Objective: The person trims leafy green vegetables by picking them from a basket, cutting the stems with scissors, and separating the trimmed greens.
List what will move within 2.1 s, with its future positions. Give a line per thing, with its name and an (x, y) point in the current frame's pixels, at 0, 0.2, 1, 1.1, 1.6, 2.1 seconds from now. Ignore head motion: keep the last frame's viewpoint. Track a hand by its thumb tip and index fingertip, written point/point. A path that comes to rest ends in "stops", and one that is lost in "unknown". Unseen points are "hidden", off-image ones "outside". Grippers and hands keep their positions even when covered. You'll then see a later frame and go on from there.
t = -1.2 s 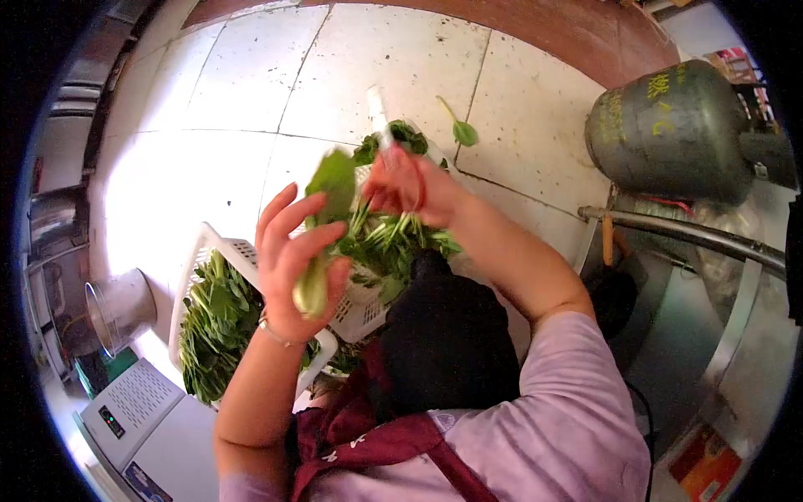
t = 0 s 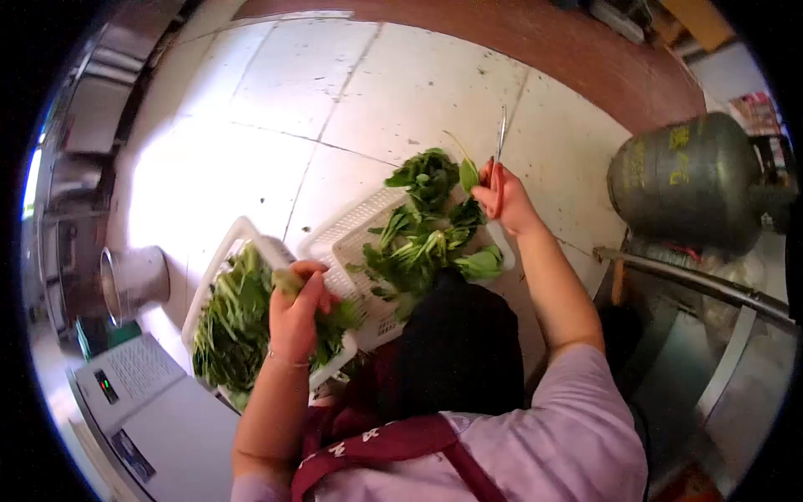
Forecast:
red-handled scissors: (497, 167) (413, 246) (308, 453) (318, 455) (341, 449) (347, 438)
small head of bok choy: (316, 307) (307, 358) (297, 486) (296, 480) (301, 444) (319, 428)
single green leaf with long stem: (468, 171) (348, 300) hidden hidden hidden hidden
left hand: (318, 277)/(324, 270) (274, 320)/(297, 296) (289, 479)/(296, 473) (289, 472)/(297, 467) (303, 446)/(294, 440) (321, 433)/(316, 428)
right hand: (478, 186)/(485, 178) (394, 306)/(393, 280) (301, 462)/(307, 451) (314, 467)/(321, 450) (334, 466)/(350, 443) (338, 452)/(374, 439)

